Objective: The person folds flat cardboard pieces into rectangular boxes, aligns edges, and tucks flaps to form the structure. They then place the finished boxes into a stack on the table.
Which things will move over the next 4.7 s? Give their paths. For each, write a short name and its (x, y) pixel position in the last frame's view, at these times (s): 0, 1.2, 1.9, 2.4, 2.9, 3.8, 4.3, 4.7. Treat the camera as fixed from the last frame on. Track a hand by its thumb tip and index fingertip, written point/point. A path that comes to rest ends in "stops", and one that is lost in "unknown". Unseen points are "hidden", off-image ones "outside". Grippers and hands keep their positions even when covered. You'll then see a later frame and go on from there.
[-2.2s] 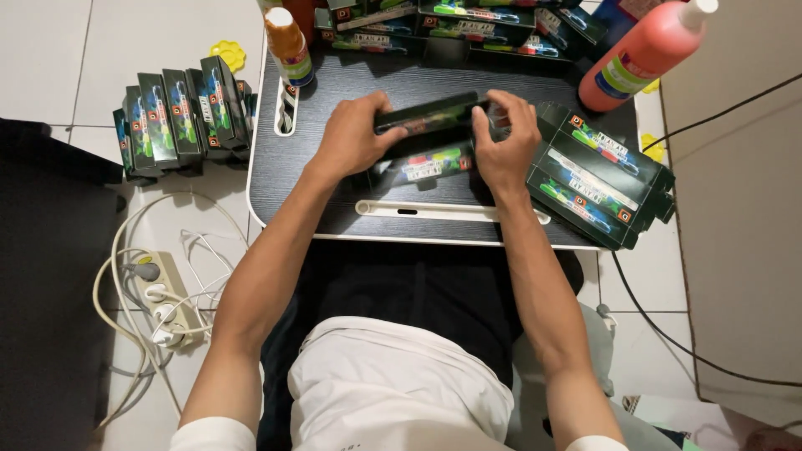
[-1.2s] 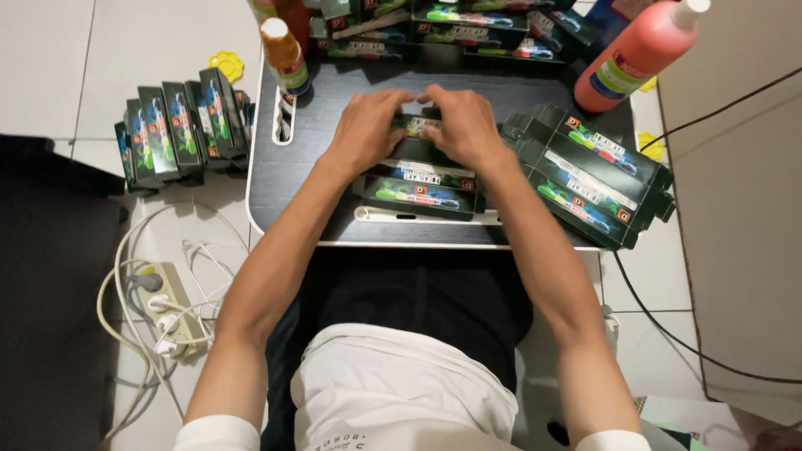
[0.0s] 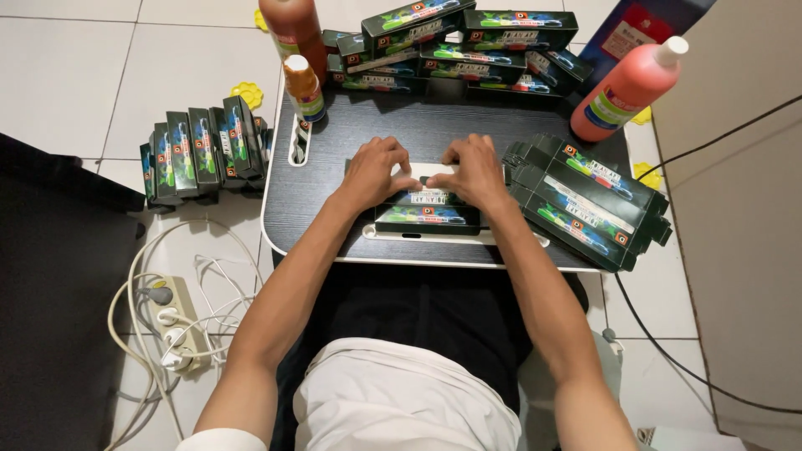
dark green printed cardboard box blank: (427, 198) (424, 160) (431, 185) (430, 196) (427, 200) stops
left hand: (418, 189)/(406, 174) (390, 149)/(387, 140) (384, 141)/(380, 145) (401, 158)/(384, 127) (400, 151)/(396, 149) (399, 163)/(397, 148) (395, 147)/(390, 123) (413, 159)/(399, 138)
right hand: (432, 187)/(447, 167) (466, 154)/(479, 156) (454, 178)/(460, 161) (448, 185)/(444, 164) (440, 186)/(439, 165) (433, 189)/(433, 169) (434, 193)/(431, 155) (434, 191)/(432, 147)

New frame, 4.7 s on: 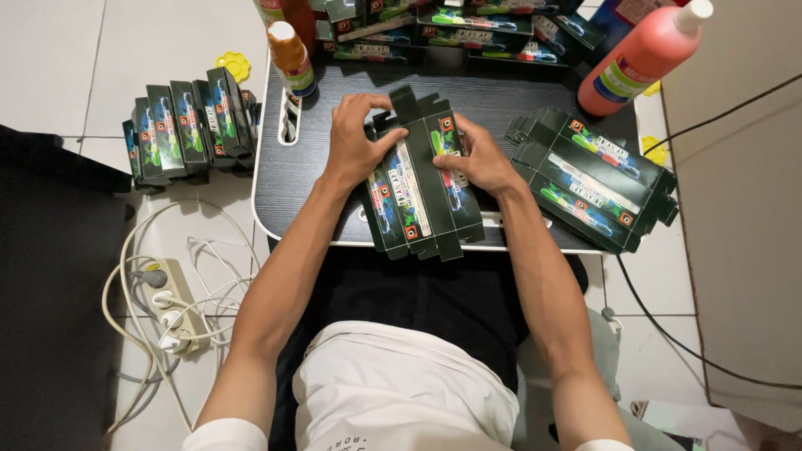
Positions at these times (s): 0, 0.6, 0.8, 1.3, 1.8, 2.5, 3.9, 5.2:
dark green printed cardboard box blank: (420, 179) (424, 185) (422, 186) (421, 187) (417, 194) (423, 188) (450, 103) (416, 190)
left hand: (408, 132)/(393, 108) (410, 132)/(407, 124) (412, 128)/(407, 129) (419, 119)/(418, 103) (427, 131)/(429, 121) (412, 111)/(406, 98) (387, 115)/(381, 91) (421, 119)/(414, 115)
right hand: (430, 166)/(428, 117) (434, 157)/(427, 118) (432, 153)/(426, 128) (432, 149)/(430, 139) (431, 157)/(431, 149) (433, 158)/(432, 118) (502, 112)/(513, 99) (444, 152)/(439, 138)

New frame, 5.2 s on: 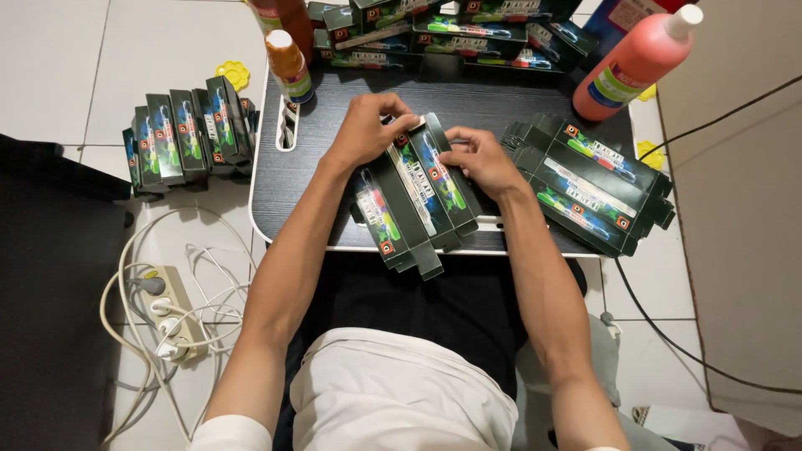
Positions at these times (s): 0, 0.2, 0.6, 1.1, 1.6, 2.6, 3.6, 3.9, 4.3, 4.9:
dark green printed cardboard box blank: (414, 195) (415, 199) (422, 199) (432, 201) (431, 204) (433, 215) (431, 202) stops
left hand: (418, 125)/(412, 122) (418, 132)/(414, 116) (425, 124)/(420, 120) (426, 144)/(420, 107) (426, 141)/(427, 138) (432, 153)/(423, 149) (428, 151)/(430, 143) (425, 152)/(417, 144) (425, 146)/(422, 144) (415, 124)/(421, 102)
right hand: (441, 157)/(437, 144) (437, 159)/(436, 150) (440, 157)/(439, 147) (438, 146)/(443, 131) (439, 141)/(440, 131) (431, 157)/(447, 143) (446, 139)/(449, 126) stops

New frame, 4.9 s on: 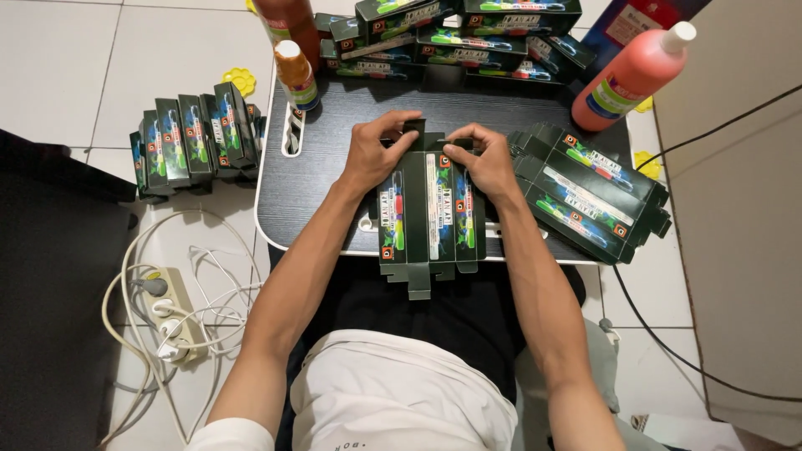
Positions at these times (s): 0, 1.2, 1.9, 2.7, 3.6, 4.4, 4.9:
dark green printed cardboard box blank: (429, 210) (429, 192) (428, 194) (425, 191) (449, 188) (434, 169) (443, 164)
left hand: (417, 133)/(422, 111) (415, 151)/(404, 109) (405, 129)/(405, 130) (391, 104)/(398, 118) (428, 127)/(433, 105) (410, 136)/(401, 115) (423, 138)/(423, 94)
right hand: (442, 150)/(445, 137) (456, 139)/(461, 126) (459, 137)/(464, 126) (453, 134)/(457, 124) (514, 112)/(437, 135) (461, 154)/(467, 115) (462, 132)/(465, 112)

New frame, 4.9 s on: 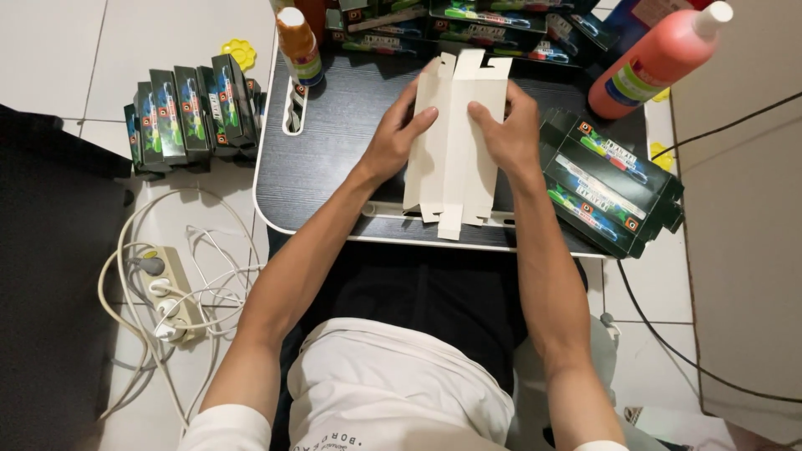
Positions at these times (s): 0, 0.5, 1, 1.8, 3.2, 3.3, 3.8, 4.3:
dark green printed cardboard box blank: (455, 144) (448, 141) (443, 142) (451, 120) (452, 138) stops
left hand: (435, 116)/(437, 67) (453, 130)/(437, 70) (459, 141)/(434, 69) (456, 153)/(452, 116) (448, 157)/(456, 135) stops
right hand: (476, 111)/(481, 89) (456, 108)/(457, 83) (468, 89)/(462, 81) (479, 128)/(474, 122) (489, 140)/(471, 132) (493, 134)/(477, 129) (488, 144)/(467, 142) (498, 140)/(474, 134)

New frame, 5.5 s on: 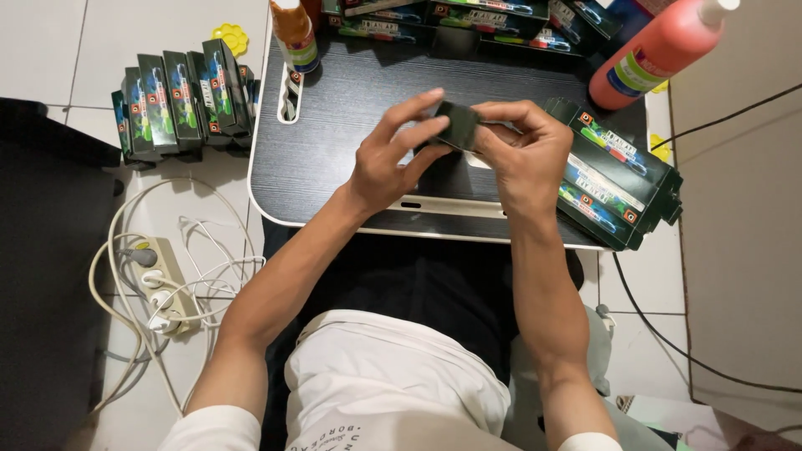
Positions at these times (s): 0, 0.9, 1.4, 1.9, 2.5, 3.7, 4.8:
dark green printed cardboard box blank: (461, 128) (466, 108) (467, 110) (478, 88) (439, 57) (433, 78) (447, 81)
left hand: (451, 143)/(449, 115) (448, 142)/(446, 126) (446, 152)/(447, 139) (456, 174)/(449, 149) (398, 81)/(423, 99) (381, 83)/(410, 122) (455, 128)/(427, 98)
right hand: (467, 125)/(480, 109) (470, 140)/(477, 130) (450, 146)/(456, 141) (443, 152)/(447, 154) (418, 133)/(420, 140) (415, 145)/(413, 156) (461, 116)/(475, 74)

